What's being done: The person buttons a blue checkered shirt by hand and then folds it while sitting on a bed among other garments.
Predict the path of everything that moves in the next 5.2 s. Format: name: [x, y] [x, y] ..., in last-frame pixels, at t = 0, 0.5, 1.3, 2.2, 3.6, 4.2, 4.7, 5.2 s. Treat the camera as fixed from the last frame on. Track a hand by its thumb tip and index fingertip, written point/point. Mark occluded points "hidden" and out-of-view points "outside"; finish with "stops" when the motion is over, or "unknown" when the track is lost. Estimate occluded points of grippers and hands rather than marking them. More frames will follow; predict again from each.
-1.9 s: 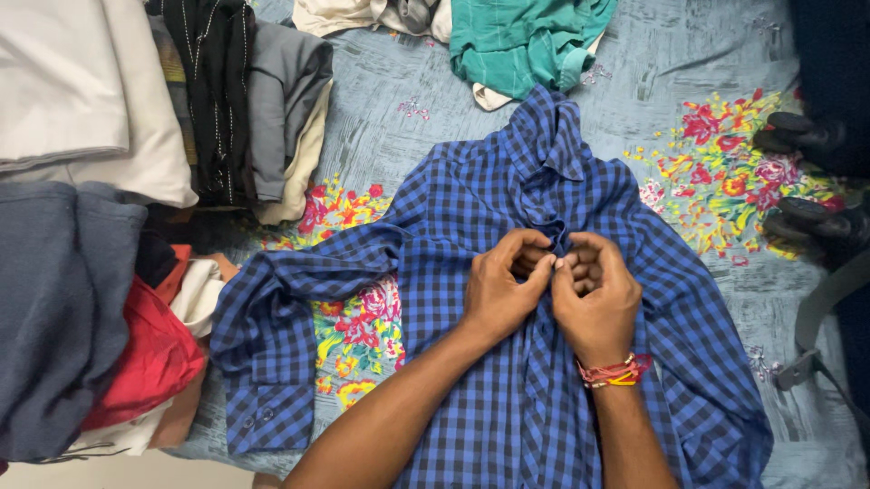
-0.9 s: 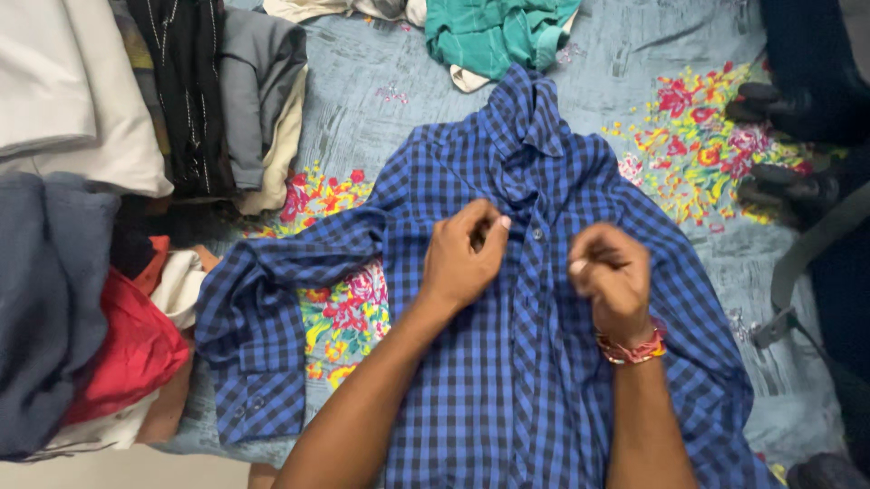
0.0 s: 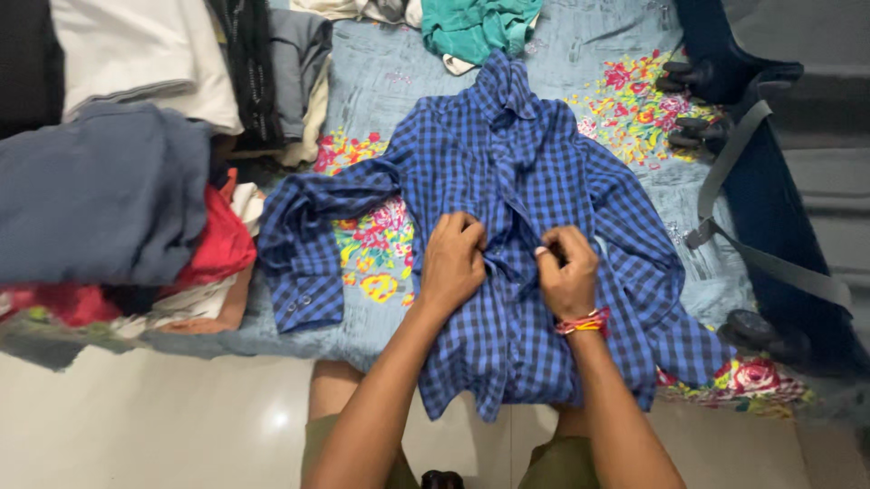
left hand: [476, 249]/[481, 240] [501, 255]/[496, 250] [492, 250]/[495, 240] [500, 257]/[499, 247] [507, 263]/[501, 249] [502, 255]/[498, 246] stops
right hand: [540, 249]/[543, 245] [534, 244]/[535, 244] [503, 259]/[510, 252] [516, 254]/[515, 245] [528, 240]/[534, 236] [516, 246]/[518, 242] [522, 246]/[515, 243] [507, 252]/[510, 247]

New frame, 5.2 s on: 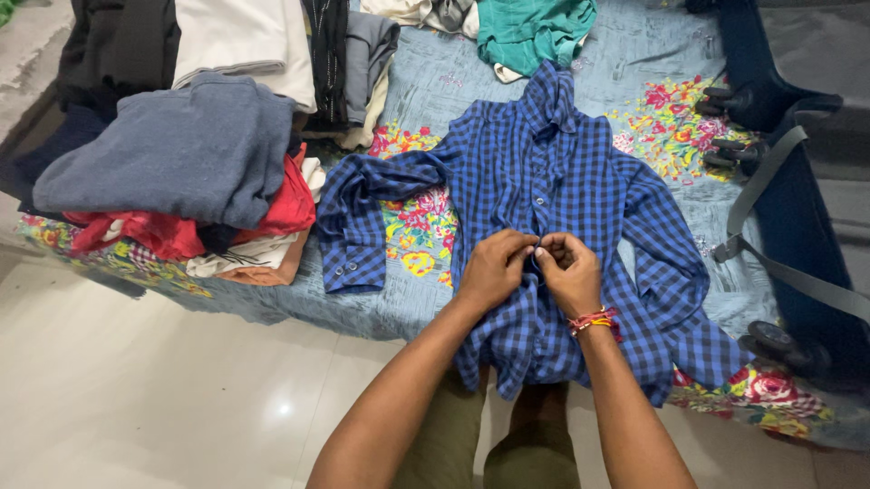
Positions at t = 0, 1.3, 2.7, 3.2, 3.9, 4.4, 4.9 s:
blue checkered shirt: [538, 231] [538, 231] [536, 233] [539, 245] [548, 257] [541, 254] [532, 258]
left hand: [530, 249]/[534, 239] [529, 247]/[528, 237] [519, 312]/[524, 277] [488, 316]/[510, 309] [553, 395]/[551, 376] [524, 323]/[517, 314] [503, 353]/[503, 343]
right hand: [538, 249]/[540, 244] [537, 251]/[543, 251] [532, 319]/[545, 295] [564, 320]/[574, 315] [584, 347]/[588, 338] [556, 341]/[575, 342] [524, 350]/[542, 345]

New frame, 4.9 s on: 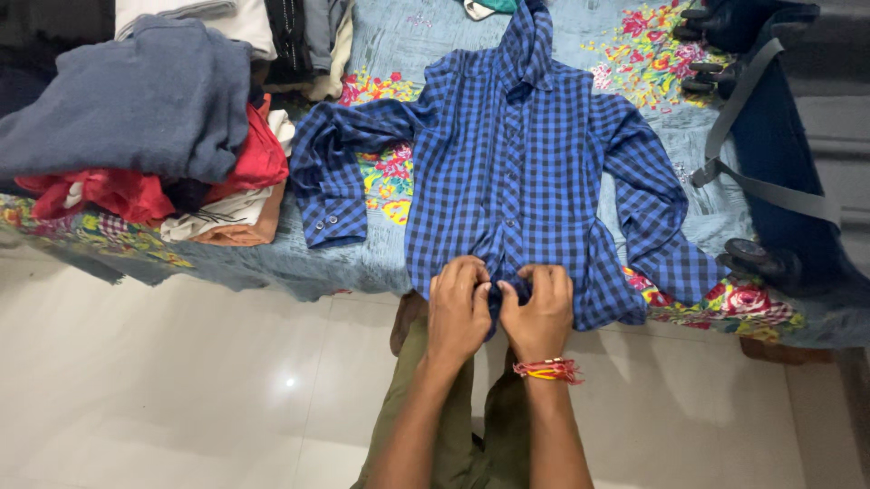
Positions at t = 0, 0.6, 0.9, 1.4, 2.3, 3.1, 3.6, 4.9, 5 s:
left hand: [484, 285]/[483, 275] [489, 283]/[493, 271] [495, 281]/[496, 270] [494, 275]/[495, 264] [490, 268]/[493, 254] [511, 277]/[516, 266] [511, 276]/[516, 264] [511, 277]/[509, 271] [511, 277]/[510, 269]
right hand: [504, 282]/[521, 275] [505, 286]/[519, 275] [506, 282]/[519, 273] [532, 274]/[534, 273] [536, 262]/[538, 250] [522, 280]/[527, 269] [525, 285]/[525, 269] [522, 281]/[534, 264] [523, 279]/[542, 263]

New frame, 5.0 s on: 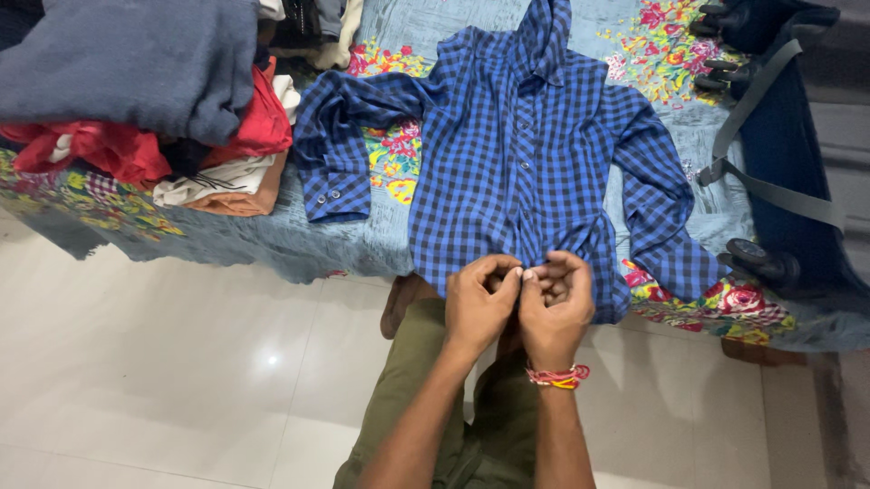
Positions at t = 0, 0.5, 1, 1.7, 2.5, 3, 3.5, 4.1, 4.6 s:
left hand: [516, 269]/[515, 261] [519, 271]/[521, 267] [515, 274]/[512, 266] [508, 271]/[508, 260] [480, 280]/[497, 273] [491, 279]/[496, 262] [489, 280]/[502, 273] [514, 288]/[510, 278] [509, 295]/[506, 281]
right hand: [528, 272]/[547, 256] [529, 276]/[565, 284] [528, 276]/[551, 270] [538, 281]/[550, 268] [562, 285]/[566, 273] [552, 290]/[560, 283] [546, 302]/[549, 275] [525, 301]/[546, 290] [521, 310]/[537, 292]

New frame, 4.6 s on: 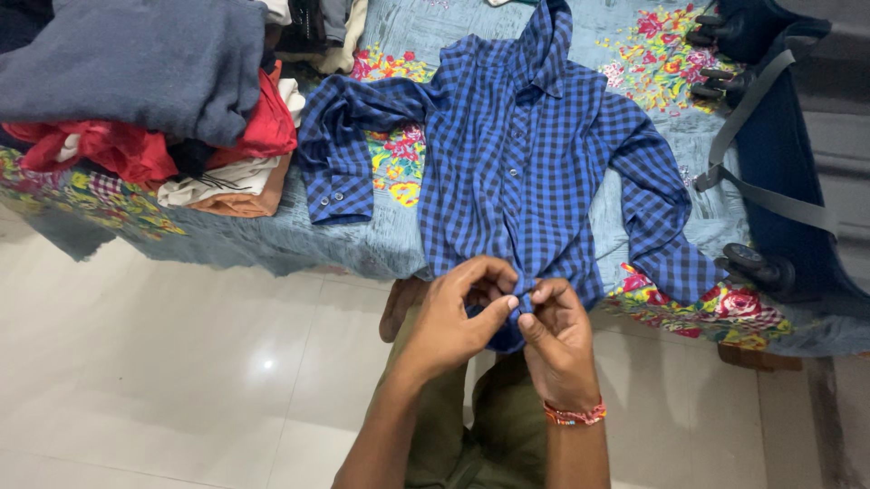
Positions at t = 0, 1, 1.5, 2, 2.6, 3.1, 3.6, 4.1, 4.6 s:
left hand: [512, 299]/[509, 286] [521, 313]/[514, 292] [518, 300]/[511, 291] [524, 303]/[516, 297] [517, 299]/[510, 291] [522, 296]/[509, 292] [519, 301]/[519, 297] [504, 278]/[508, 285] [497, 276]/[502, 280]
right hand: [523, 316]/[539, 298] [536, 307]/[563, 301] [534, 310]/[566, 306] [548, 306]/[566, 297] [523, 307]/[540, 297] [536, 307]/[544, 309] [537, 308]/[544, 309] [563, 301]/[566, 288] [579, 322]/[578, 311]

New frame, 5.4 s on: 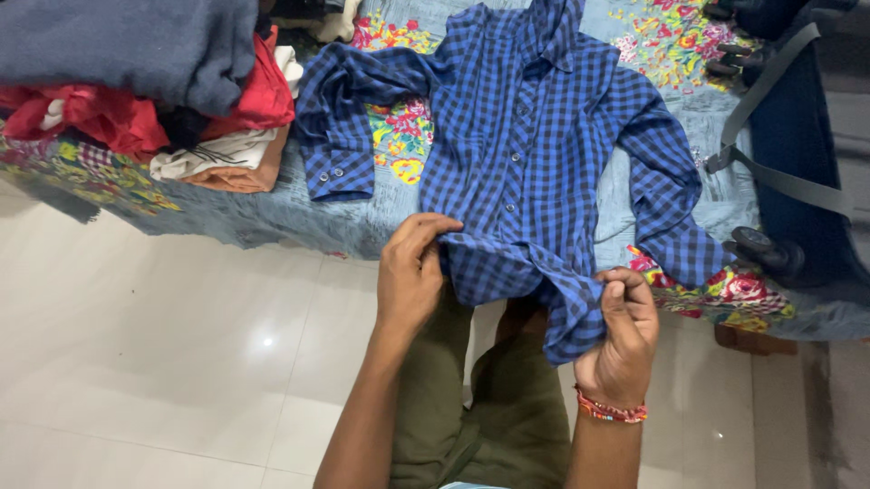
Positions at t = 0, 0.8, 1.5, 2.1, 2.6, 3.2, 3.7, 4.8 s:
blue checkered shirt: [514, 166] [511, 136] [513, 133] [510, 139] [516, 124] [516, 134] [527, 100] [539, 112]
left hand: [429, 246]/[455, 225] [408, 78]/[418, 67] outside outside outside outside outside [618, 51]/[615, 53]
right hand: [617, 285]/[611, 281] [628, 124]/[630, 118] [679, 22]/[676, 8] outside outside outside [661, 128]/[699, 94] [677, 93]/[674, 59]

